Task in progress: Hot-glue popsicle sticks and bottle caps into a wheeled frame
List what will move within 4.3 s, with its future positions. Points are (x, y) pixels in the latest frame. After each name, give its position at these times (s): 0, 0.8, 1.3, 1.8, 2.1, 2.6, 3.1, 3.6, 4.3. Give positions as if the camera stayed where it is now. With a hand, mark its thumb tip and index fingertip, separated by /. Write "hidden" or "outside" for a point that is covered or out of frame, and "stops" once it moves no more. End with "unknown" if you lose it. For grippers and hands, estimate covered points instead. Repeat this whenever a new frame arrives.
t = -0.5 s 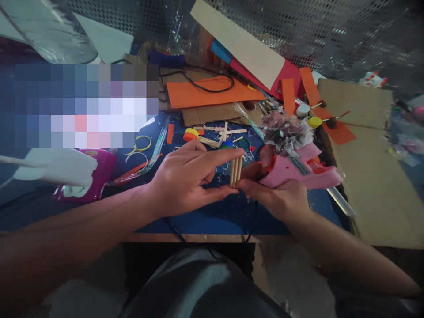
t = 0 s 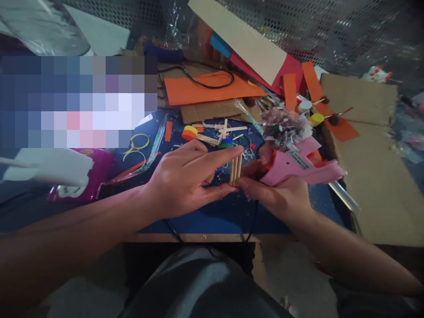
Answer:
pink hot glue gun: (295, 163) (288, 160) (294, 165) (300, 163) (295, 159) (298, 156) (293, 154) (289, 158) (288, 158)
bundle of short wooden sticks: (236, 169) (233, 166) (232, 170) (236, 181) (238, 181) (245, 191) (244, 191) (241, 195) (241, 195)
left hand: (235, 183)/(250, 156) (234, 181)/(246, 155) (229, 181)/(245, 155) (236, 193)/(250, 168) (237, 196)/(250, 166) (245, 209)/(266, 171) (248, 218)/(258, 172) (249, 217)/(260, 181) (249, 217)/(261, 184)
right hand: (232, 178)/(258, 171) (231, 176)/(257, 166) (232, 178)/(254, 173) (237, 173)/(258, 168) (240, 179)/(257, 165) (255, 178)/(265, 164) (253, 179)/(263, 166) (247, 182)/(258, 169) (247, 183)/(258, 169)

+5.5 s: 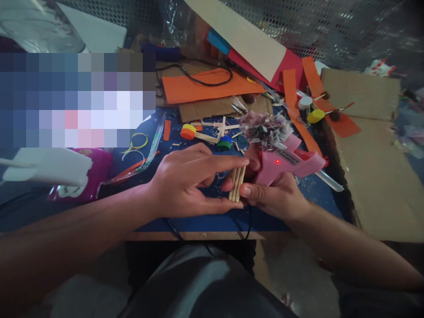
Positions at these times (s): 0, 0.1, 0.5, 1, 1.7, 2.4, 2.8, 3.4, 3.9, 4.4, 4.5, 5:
pink hot glue gun: (281, 160) (281, 160) (282, 159) (286, 156) (290, 153) (295, 151) (297, 151) (299, 150) (290, 150) (288, 158) stops
bundle of short wooden sticks: (237, 184) (238, 184) (238, 182) (235, 176) (235, 169) (236, 172) (238, 167) (233, 156) (231, 156) (228, 167) (229, 173) (223, 160)
left hand: (244, 206)/(251, 170) (244, 205)/(252, 169) (244, 200)/(250, 167) (230, 183)/(244, 161) (233, 180)/(244, 153) (228, 184)/(243, 146) (233, 184)/(224, 170) (220, 160)/(219, 161) (220, 153)/(220, 153) (231, 171)/(228, 165) (234, 177)/(232, 171) (227, 164)/(222, 162)
right hand: (234, 203)/(250, 176) (236, 201)/(250, 177) (239, 190)/(248, 177) (231, 182)/(250, 166) (229, 173)/(255, 159) (236, 168)/(258, 158) (238, 165)/(261, 156) (242, 161)/(264, 153) (234, 166)/(257, 156) (228, 176)/(254, 161) (229, 177)/(252, 163) (225, 174)/(254, 163)

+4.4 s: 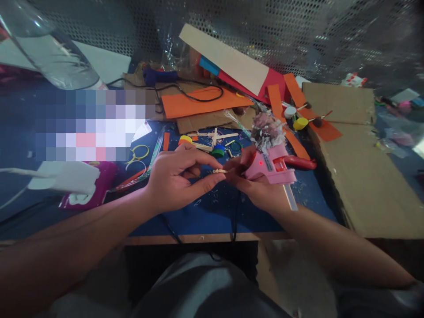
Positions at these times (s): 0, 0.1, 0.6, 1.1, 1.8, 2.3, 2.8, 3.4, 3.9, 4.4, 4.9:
pink hot glue gun: (268, 162) (266, 163) (268, 162) (272, 163) (279, 154) (276, 156) (281, 155) (287, 154) stops
bundle of short wooden sticks: (219, 171) (220, 177) (215, 166) (223, 169) (231, 163) (229, 164) (223, 170) (213, 175) (214, 176) (214, 180) (214, 180)
stick frame with bottle cap wheels: (193, 143) (193, 143) (193, 143) (193, 143) (206, 155) (215, 175) (214, 182) stops
left hand: (222, 175)/(219, 170) (225, 180)/(222, 175) (218, 169)/(214, 168) (211, 160)/(215, 150) (195, 163)/(204, 137) (216, 190)/(221, 155) (217, 178)/(220, 169) (210, 176)/(211, 177) (212, 179)/(212, 180) (213, 182)/(213, 184) (211, 182)/(210, 186)
right hand: (219, 179)/(243, 165) (219, 179)/(241, 167) (217, 178)/(243, 168) (221, 173)/(245, 166) (231, 165)/(252, 158) (228, 166)/(246, 161) unknown

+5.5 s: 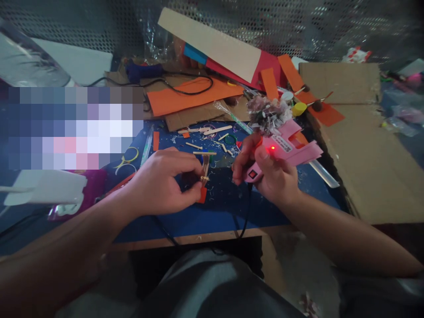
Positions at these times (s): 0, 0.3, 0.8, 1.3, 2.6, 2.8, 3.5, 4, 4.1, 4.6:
pink hot glue gun: (280, 145) (279, 146) (278, 146) (277, 145) (247, 149) (248, 145) (258, 148) (258, 156) (259, 154) (266, 132)
bundle of short wooden sticks: (205, 178) (204, 179) (205, 179) (204, 179) (202, 161) (207, 172) (211, 190) (212, 190) (213, 188) (182, 139)
stick frame with bottle cap wheels: (203, 184) (204, 185) (204, 184) (204, 185) (197, 180) (196, 178) (222, 183) (229, 199) (230, 196) (210, 148)
short wooden stick piece: hidden hidden hidden hidden hidden (217, 162) (234, 162) (228, 170) (228, 168) hidden
left hand: (200, 180)/(196, 186) (199, 181)/(197, 186) (197, 183)/(195, 188) (198, 183)/(196, 187) (200, 164)/(206, 163) (205, 174)/(211, 173) (206, 192)/(215, 192) (207, 192)/(213, 191) (208, 190)/(215, 189) (188, 146)/(188, 144)
right hand: (255, 146)/(245, 154) (253, 146)/(244, 153) (255, 147)/(244, 156) (252, 149)/(242, 155) (215, 169)/(227, 161) (212, 177)/(228, 158) (223, 170)/(232, 159) (226, 179)/(228, 168) (226, 174)/(226, 163) (226, 155)/(233, 136)

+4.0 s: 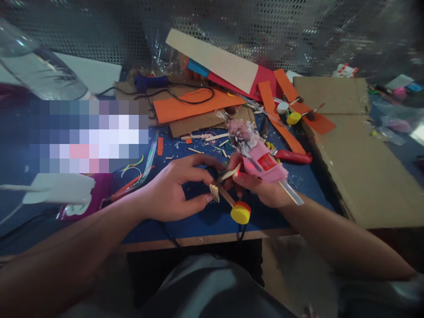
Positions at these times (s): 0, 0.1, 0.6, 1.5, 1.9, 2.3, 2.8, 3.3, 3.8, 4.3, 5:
pink hot glue gun: (257, 160) (258, 158) (264, 139) (230, 150) (238, 155) (241, 148) (242, 151) (249, 150) (278, 139) (261, 147) (256, 150)
bundle of short wooden sticks: (214, 192) (215, 190) (188, 144) (185, 171) (189, 177) (191, 168) (190, 169) (189, 176) (183, 166) (196, 156) (196, 155)
stick frame with bottle cap wheels: (231, 200) (231, 197) (213, 153) (208, 172) (206, 174) (208, 176) (211, 177) (214, 185) (214, 174) (212, 169) (213, 173)
short wooden stick piece: (229, 173) (229, 171) hidden hidden hidden (213, 169) (215, 170) (216, 173) (207, 160) (202, 153) (204, 156)
left hand: (209, 194)/(215, 192) (210, 192)/(217, 191) (193, 150)/(193, 149) (198, 168)/(198, 168) (202, 174)/(201, 173) (205, 180)/(204, 148) (210, 184)/(213, 166) (216, 192)/(213, 182) (219, 176)/(209, 173) (210, 165)/(203, 166) (211, 167)/(203, 167)
right hand: (228, 181)/(229, 171) (228, 177)/(228, 167) (227, 159)/(234, 142) (212, 182)/(220, 161) (210, 182)/(218, 160) (211, 172)/(220, 155) (211, 172)/(218, 164) (214, 172)/(220, 155) (257, 145)/(240, 150) (241, 160)/(242, 158) (238, 164)/(250, 169)

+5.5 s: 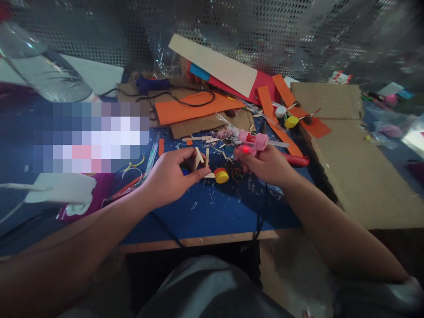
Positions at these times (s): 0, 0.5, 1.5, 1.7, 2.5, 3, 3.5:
pink hot glue gun: (249, 143) (248, 145) (244, 149) (242, 151) (240, 151) (251, 143) (261, 159)
bundle of short wooden sticks: (198, 158) (194, 153) (186, 158) (184, 164) (187, 160) (188, 152) (194, 165)
stick frame with bottle cap wheels: (214, 175) (221, 170) (217, 172) (217, 174) (216, 173) (208, 166) (206, 170)
short wooden stick piece: (207, 157) (205, 155) (211, 160) (213, 160) (215, 158) (206, 147) (207, 152)
left hand: (213, 169)/(205, 169) (215, 168)/(207, 167) (217, 175)/(209, 168) (218, 178)/(211, 170) (217, 175)/(212, 167) (205, 161)/(200, 159) (196, 165)/(196, 167)
right hand: (230, 151)/(239, 161) (226, 156)/(235, 165) (222, 171)/(227, 164) (221, 178)/(226, 164) (219, 174)/(226, 166) (238, 151)/(236, 161) (244, 179)/(233, 170)

